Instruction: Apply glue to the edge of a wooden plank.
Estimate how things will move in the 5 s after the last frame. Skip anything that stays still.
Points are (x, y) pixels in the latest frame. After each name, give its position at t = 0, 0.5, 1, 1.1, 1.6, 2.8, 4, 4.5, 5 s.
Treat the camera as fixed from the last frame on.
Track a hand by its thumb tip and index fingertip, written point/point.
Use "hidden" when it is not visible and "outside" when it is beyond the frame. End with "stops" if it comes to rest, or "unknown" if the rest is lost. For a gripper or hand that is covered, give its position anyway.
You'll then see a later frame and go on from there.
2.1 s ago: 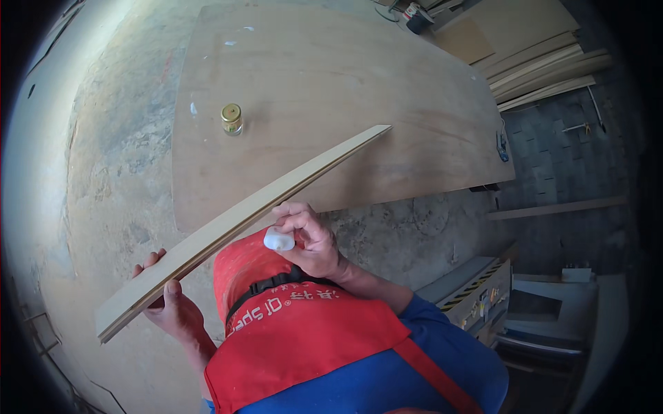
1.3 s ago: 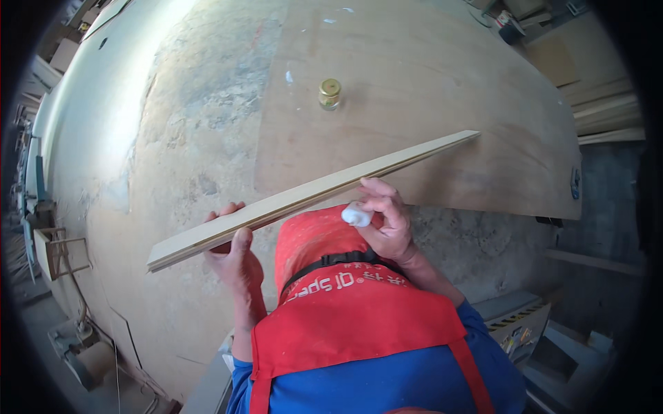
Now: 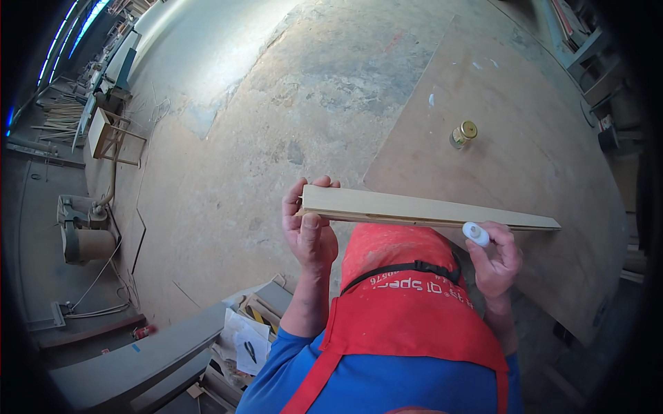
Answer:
long pale wooden plank: (425, 212) (385, 212) (431, 226) (435, 226) (440, 228) (457, 217) (423, 225) (428, 228) (453, 221)
small white glue bottle: (477, 234) (366, 230) (450, 192) (454, 194) (496, 211) (513, 251) (521, 250) stops
left hand: (307, 218)/(302, 179) (334, 236)/(309, 195) (341, 235)/(304, 199) (342, 237)/(305, 199) (339, 247)/(301, 199) (343, 227)/(308, 181) (356, 244)/(319, 191) (359, 247)/(321, 196) (347, 229)/(316, 193)
right hand: (473, 242)/(484, 232) (398, 230)/(393, 214) (447, 202)/(461, 180) (451, 205)/(465, 183) (493, 221)/(502, 209) (506, 254)/(512, 261) (423, 251)/(426, 217) (425, 251)/(429, 218) (481, 244)/(486, 245)

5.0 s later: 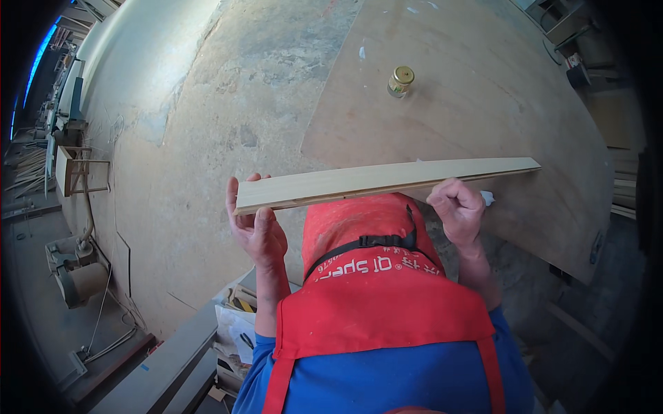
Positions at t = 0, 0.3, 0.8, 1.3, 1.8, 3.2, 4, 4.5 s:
long pale wooden plank: (388, 178) (392, 173) (396, 172) (386, 181) (341, 190) (308, 190) (315, 183) (306, 182)
small white glue bottle: (487, 198) (487, 198) (491, 199) (476, 213) (199, 287) (187, 245) (184, 234) (182, 232)
left hand: (265, 210)/(236, 179) (261, 199)/(237, 174) (252, 203)/(234, 173) (257, 219)/(234, 177) (274, 227)/(242, 176) (286, 224)/(252, 175) (278, 219)/(246, 168) (287, 213)/(249, 170)
right hand: (428, 199)/(436, 200) (467, 211)/(471, 217) (481, 198)/(489, 199) (475, 206)/(478, 200) (355, 225)/(351, 196) (314, 225)/(291, 209) (325, 220)/(290, 203) (316, 217)/(277, 201)

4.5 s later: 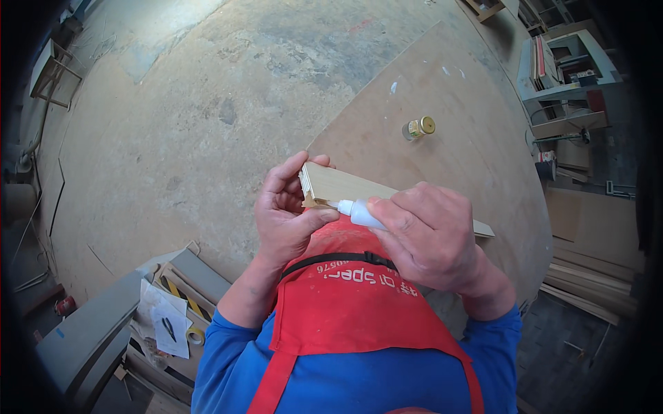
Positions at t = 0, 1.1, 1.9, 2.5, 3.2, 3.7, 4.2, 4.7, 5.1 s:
long pale wooden plank: (371, 191) (409, 203) (410, 203) (396, 199) (378, 194) (405, 206) (418, 208) (411, 202) (414, 201)
small white glue bottle: (365, 213) (422, 226) (424, 225) (418, 222) (360, 215) (403, 225) (427, 226) (439, 234) (430, 243)
left hand: (336, 214)/(305, 153) (325, 208)/(295, 150) (318, 201)/(290, 149) unknown
right hand: (387, 229)/(379, 204) (436, 236)/(439, 222) (433, 235)/(440, 219) (429, 233)/(436, 215) (384, 227)/(388, 210) (417, 235)/(423, 219) (439, 236)/(448, 224) (438, 241)/(443, 233) (428, 243)/(436, 243)

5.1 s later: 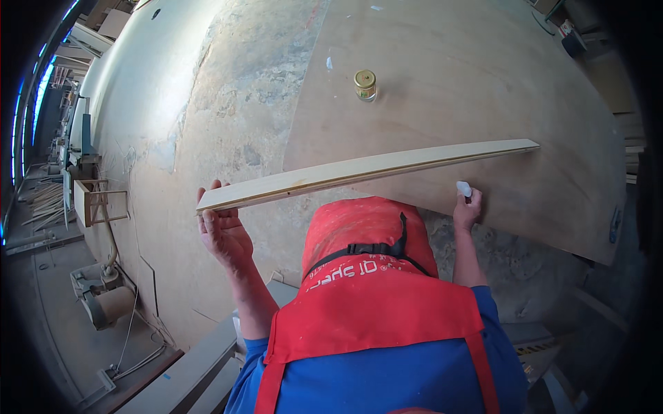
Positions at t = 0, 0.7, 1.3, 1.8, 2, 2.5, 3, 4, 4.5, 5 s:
long pale wooden plank: (365, 169) (364, 170) (309, 188) (307, 189) (310, 185) (317, 180) (335, 169) (340, 168) (323, 178) (302, 189)
small white glue bottle: (464, 189) (462, 185) (462, 185) (462, 185) (462, 185) (462, 185) (462, 185) (460, 186) (410, 187) (311, 205)
left hand: (204, 214)/(202, 189) (198, 217)/(195, 192) (258, 227)/(238, 196) (263, 211)/(244, 194) (263, 208)/(245, 191) (260, 205)/(239, 184) (251, 199)/(231, 175) (244, 198)/(233, 181) (257, 204)/(235, 188) (275, 213)/(241, 192)
right hand: (459, 191)/(469, 186) (393, 186)/(406, 170) (351, 189)/(340, 183) (343, 190)/(334, 183) (343, 188)/(334, 181) (295, 280)/(291, 268) (288, 341)/(295, 329) (454, 189)/(465, 185) (408, 197)/(411, 182) (315, 214)/(308, 197)

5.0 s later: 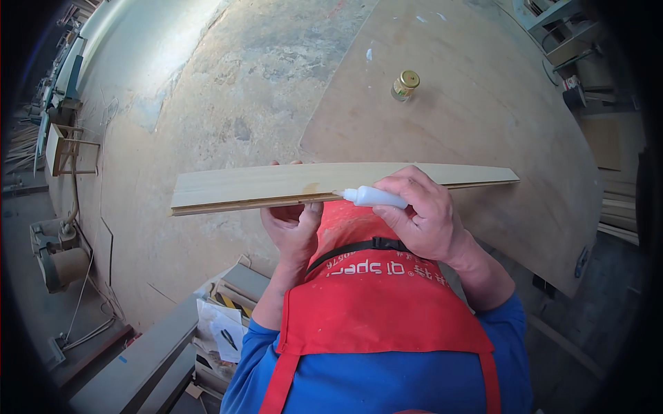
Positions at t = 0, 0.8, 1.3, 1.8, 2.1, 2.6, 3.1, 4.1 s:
long pale wooden plank: (352, 177) (347, 182) (350, 179) (356, 175) (362, 175) (367, 172) (380, 167) (312, 175)
small white glue bottle: (376, 198) (368, 204) (405, 197) (440, 192) (455, 188) (474, 203) (476, 211) (486, 208)
left hand: (316, 199)/(274, 165) (326, 205)/(279, 167) (319, 199)/(275, 164) (314, 193)/(270, 159) (310, 192)/(268, 161) (255, 186)/(242, 163) (227, 185)/(227, 158) (316, 198)/(287, 165)
right hand: (382, 209)/(384, 189) (386, 214)/(381, 196) (419, 206)/(417, 190) (449, 200)/(449, 187) (457, 198)/(462, 185) (468, 206)/(474, 200) (468, 212)/(477, 211) (414, 177)/(418, 170)

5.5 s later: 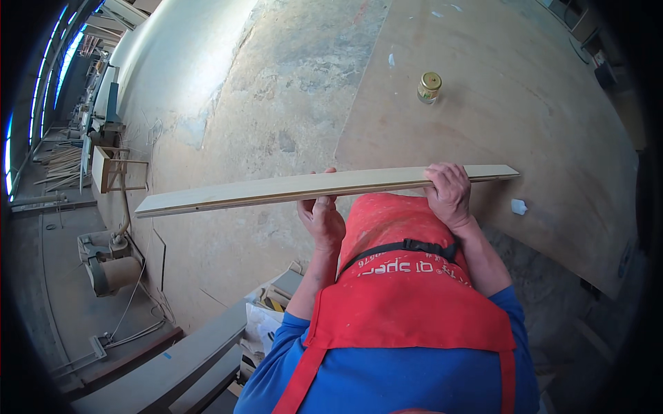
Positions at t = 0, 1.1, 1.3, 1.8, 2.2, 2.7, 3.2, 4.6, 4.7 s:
long pale wooden plank: (326, 184) (334, 180) (337, 180) (347, 182) (356, 179) (339, 183) (319, 187) (289, 190) (290, 190)
small white glue bottle: (519, 207) (519, 207) (519, 207) (519, 207) (514, 207) (522, 204) (396, 168) (261, 202) (266, 201)
left hand: (324, 193)/(311, 174) (286, 193)/(285, 183) (285, 194)/(284, 185) (280, 199)/(280, 187) (271, 198)/(278, 181) (287, 199)/(288, 186) (309, 193)/(288, 177) (336, 197)/(308, 176) (336, 197)/(307, 176)
right hand: (431, 181)/(431, 173) (436, 179)/(436, 171) (436, 179)/(437, 171) (480, 209)/(490, 208) (511, 211)/(524, 215) (516, 201)/(520, 201) (407, 181)/(406, 159) (309, 196)/(284, 185) (314, 195)/(290, 183)

